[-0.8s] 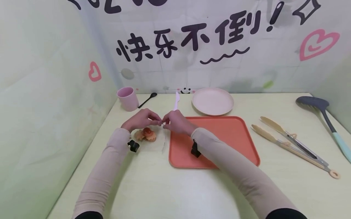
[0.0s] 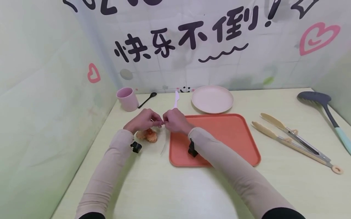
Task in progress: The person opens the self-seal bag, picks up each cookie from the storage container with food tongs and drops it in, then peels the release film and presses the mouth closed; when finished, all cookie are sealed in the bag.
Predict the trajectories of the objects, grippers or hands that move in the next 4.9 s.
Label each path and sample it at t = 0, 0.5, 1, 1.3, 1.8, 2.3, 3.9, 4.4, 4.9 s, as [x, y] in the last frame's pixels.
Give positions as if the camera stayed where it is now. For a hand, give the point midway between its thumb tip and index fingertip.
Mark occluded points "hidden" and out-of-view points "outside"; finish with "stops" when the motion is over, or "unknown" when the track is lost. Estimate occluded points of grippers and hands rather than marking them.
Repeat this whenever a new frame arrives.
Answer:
thin clear release film strip: [165, 141] [166, 139] [166, 140] [166, 140] [165, 141] [164, 140] hidden hidden [268, 149]
left hand: [162, 125] [162, 123] [163, 123] [163, 123] [163, 123] [161, 124] [146, 109] stops
right hand: [169, 123] [167, 122] [163, 123] [164, 123] [164, 122] [166, 120] [294, 139] [276, 127] [259, 131]

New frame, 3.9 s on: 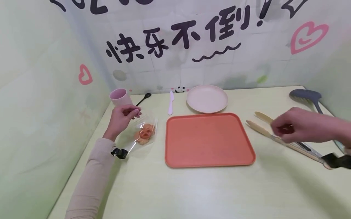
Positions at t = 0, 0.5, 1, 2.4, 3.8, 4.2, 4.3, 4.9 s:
clear self-seal bag with cookies: [143, 131] [143, 131] [143, 131] [174, 123] [177, 118] [195, 125] [196, 128] [192, 134]
thin clear release film strip: hidden hidden [262, 147] [268, 152] [268, 152] hidden hidden hidden
left hand: [140, 110] [141, 111] [140, 110] [172, 95] [155, 93] [166, 102] [167, 102] [172, 113]
right hand: [286, 137] [268, 125] [252, 129] [186, 111] [197, 106] [202, 105] [205, 103] [212, 110]

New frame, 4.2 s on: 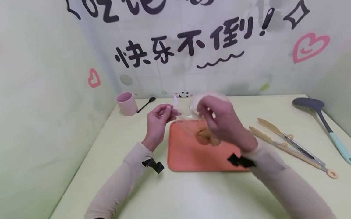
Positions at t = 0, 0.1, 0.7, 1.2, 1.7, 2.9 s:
clear self-seal bag with cookies: [199, 128] [199, 130] [196, 136] [195, 138] [191, 137] hidden
left hand: [171, 105] [172, 105] [177, 115] [173, 128] [178, 127] unknown
right hand: [205, 108] [208, 107] [215, 114] [219, 126] [218, 132] unknown

